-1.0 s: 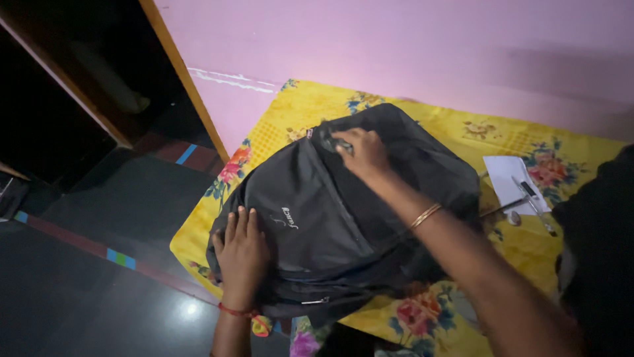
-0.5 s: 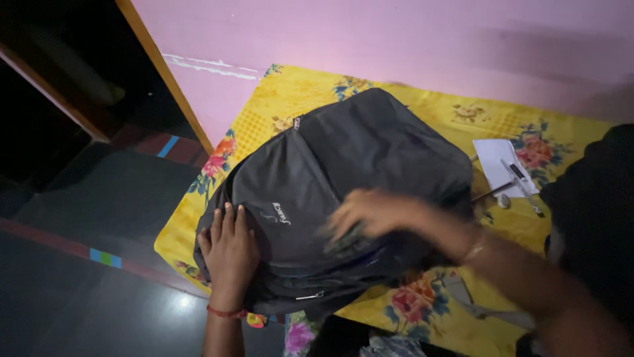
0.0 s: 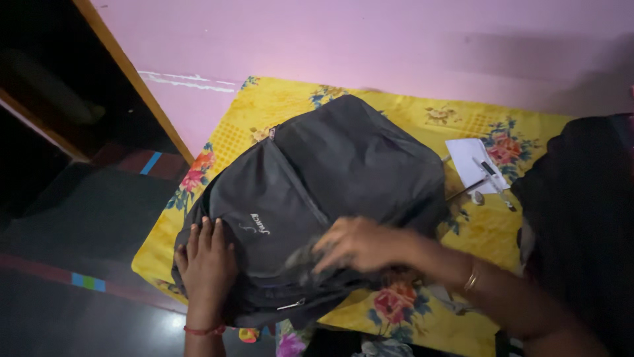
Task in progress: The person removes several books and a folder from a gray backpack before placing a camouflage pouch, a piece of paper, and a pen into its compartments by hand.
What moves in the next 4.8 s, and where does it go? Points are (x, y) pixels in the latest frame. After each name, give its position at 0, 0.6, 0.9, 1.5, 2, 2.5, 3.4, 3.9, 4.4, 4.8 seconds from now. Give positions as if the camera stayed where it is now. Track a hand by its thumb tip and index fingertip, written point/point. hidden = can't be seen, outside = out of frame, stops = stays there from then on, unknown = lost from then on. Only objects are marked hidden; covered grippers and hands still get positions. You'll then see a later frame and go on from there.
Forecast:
camouflage cloth pouch: (307, 260) (258, 248) (404, 121) (275, 144) (385, 152) (375, 192) (394, 170) (316, 244) (386, 212) (426, 188)
left hand: (230, 246)/(216, 221) (231, 255)/(236, 220) (237, 254)/(237, 222) (237, 251)/(237, 223) (233, 255)/(233, 224) (231, 255)/(231, 225) (297, 285)/(298, 278) (281, 227)/(286, 229) (268, 231)/(278, 229) (271, 228)/(277, 231)
right hand: (348, 253)/(325, 257) (307, 237)/(280, 239) (399, 136)/(392, 121) (303, 159)/(282, 150) (381, 169)/(368, 157) (381, 207)/(372, 197) (415, 192)/(402, 171) (352, 256)/(331, 249) (395, 222)/(387, 214) (426, 199)/(422, 192)

